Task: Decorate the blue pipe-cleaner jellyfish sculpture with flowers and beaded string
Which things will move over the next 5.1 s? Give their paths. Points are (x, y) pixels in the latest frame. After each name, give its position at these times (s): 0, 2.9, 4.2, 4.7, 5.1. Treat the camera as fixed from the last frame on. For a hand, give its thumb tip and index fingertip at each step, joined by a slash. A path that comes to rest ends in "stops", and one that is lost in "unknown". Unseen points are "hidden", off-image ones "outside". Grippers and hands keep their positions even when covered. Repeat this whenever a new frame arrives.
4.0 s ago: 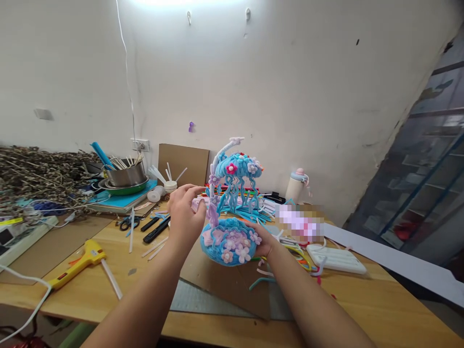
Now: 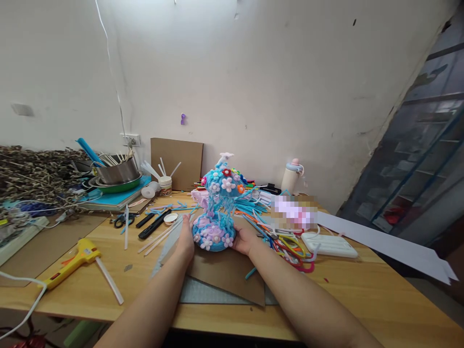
blue pipe-cleaner jellyfish sculpture with flowers: (218, 206) (211, 215) (219, 210) stops
right hand: (228, 223)/(222, 223) (242, 223)/(239, 220) (241, 224)/(236, 223) (232, 228)/(233, 229) (230, 227)/(229, 230)

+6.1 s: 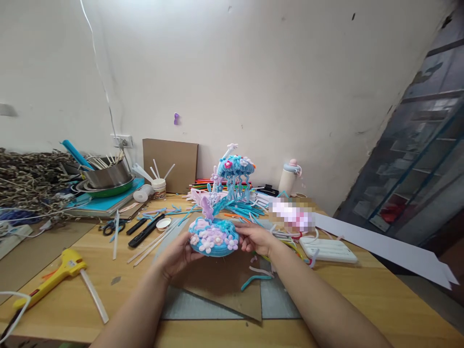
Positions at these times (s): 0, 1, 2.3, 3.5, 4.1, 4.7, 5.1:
blue pipe-cleaner jellyfish sculpture with flowers: (223, 206) (224, 205) (236, 217) (237, 204) (227, 212) (214, 214) (214, 211)
left hand: (198, 234)/(202, 232) (198, 235)/(198, 227) (202, 238)/(207, 228) (204, 239)/(210, 238) (202, 240)/(206, 240) (182, 227)/(186, 216) (198, 202)/(207, 195)
right hand: (234, 229)/(230, 230) (277, 164)/(275, 160) (311, 187)/(277, 181) (269, 136)/(240, 150) (260, 158)/(236, 162) (231, 166)/(216, 162) (225, 159)/(218, 165)

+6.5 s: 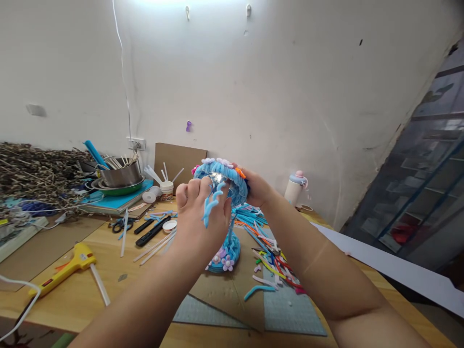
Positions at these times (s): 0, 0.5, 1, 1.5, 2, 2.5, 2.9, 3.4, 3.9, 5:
blue pipe-cleaner jellyfish sculpture with flowers: (223, 208) (223, 209) (223, 210) (223, 210) (223, 215) (220, 222) (224, 226) (222, 224) (223, 224) (227, 222)
left hand: (226, 198)/(228, 187) (225, 199)/(229, 187) (225, 199)/(230, 188) (226, 199)/(230, 188) (226, 214)/(226, 201) (194, 262)/(205, 253) (196, 253)/(199, 244) (197, 229)/(195, 223) (221, 238)/(220, 237) (210, 248)/(209, 239)
right hand: (229, 164)/(224, 170) (230, 165)/(223, 168) (229, 166)/(223, 167) (231, 166)/(225, 170) (227, 174)/(220, 169) (224, 199)/(215, 181) (236, 208)/(225, 192) (248, 221)/(248, 214) (231, 236)/(230, 231) (241, 231)/(243, 225)

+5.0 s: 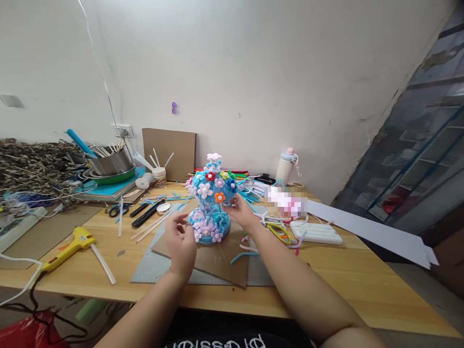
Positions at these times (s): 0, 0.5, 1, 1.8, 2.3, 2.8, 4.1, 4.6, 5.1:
left hand: (193, 222)/(192, 215) (227, 209)/(222, 205) (220, 205)/(217, 206) (226, 208)/(225, 205) (230, 219)/(226, 204) (226, 223)/(217, 207) (192, 221)/(190, 211) (177, 197)/(169, 177) (172, 165)/(191, 163)
right hand: (224, 207)/(227, 201) (226, 204)/(224, 206) (235, 194)/(234, 193) (226, 202)/(224, 207) (238, 193)/(232, 194) (231, 198)/(229, 200) (227, 221)/(228, 218) (225, 196)/(228, 180) (199, 202)/(226, 175)

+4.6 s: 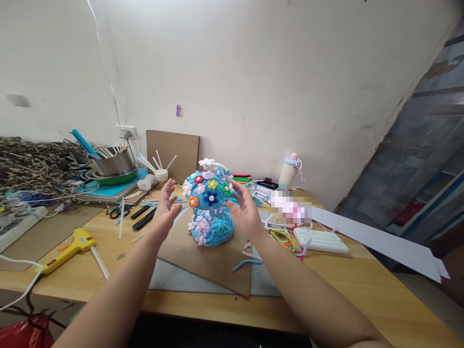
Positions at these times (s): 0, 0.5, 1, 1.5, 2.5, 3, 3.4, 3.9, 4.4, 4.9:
left hand: (181, 201)/(172, 181) (176, 168)/(196, 167) (192, 177)/(203, 175) (191, 174)/(204, 174) (189, 177)/(203, 177) (191, 166)/(206, 174) (200, 178)/(205, 174) (201, 181)/(208, 178) (200, 183)/(209, 184) (192, 177)/(203, 178)
right hand: (230, 202)/(233, 185) (203, 207)/(231, 180) (208, 206)/(228, 180) (200, 205)/(228, 180) (201, 202)/(224, 181) (206, 201)/(227, 178) (202, 200)/(223, 177) (209, 197)/(223, 181) (208, 196)/(222, 181) (204, 209)/(222, 184)

